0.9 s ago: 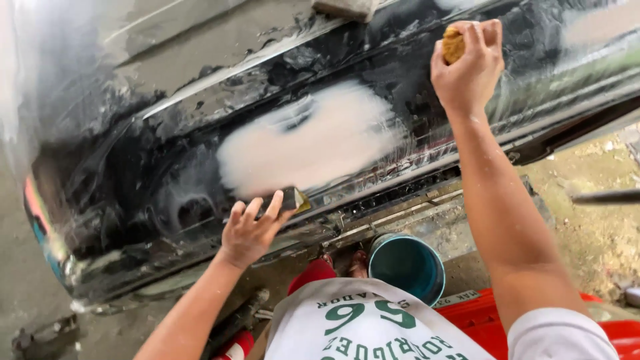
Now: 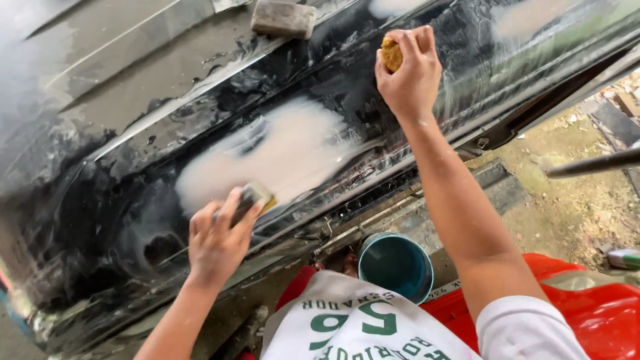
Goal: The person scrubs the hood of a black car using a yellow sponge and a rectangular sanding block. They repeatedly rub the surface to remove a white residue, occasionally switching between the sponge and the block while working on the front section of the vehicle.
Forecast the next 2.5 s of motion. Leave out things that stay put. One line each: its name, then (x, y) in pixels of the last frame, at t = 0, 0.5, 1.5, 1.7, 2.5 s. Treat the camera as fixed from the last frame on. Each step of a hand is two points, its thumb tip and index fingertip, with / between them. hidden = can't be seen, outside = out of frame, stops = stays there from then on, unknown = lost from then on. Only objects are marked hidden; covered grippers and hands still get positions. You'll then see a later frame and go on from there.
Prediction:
rectangular sanding block with dark sandpaper: (251, 202) (212, 204) (204, 201) (340, 159) (259, 154)
left hand: (258, 207)/(274, 195) (235, 208)/(234, 190) (232, 200)/(217, 186) (324, 172)/(341, 159) (273, 159)/(269, 139)

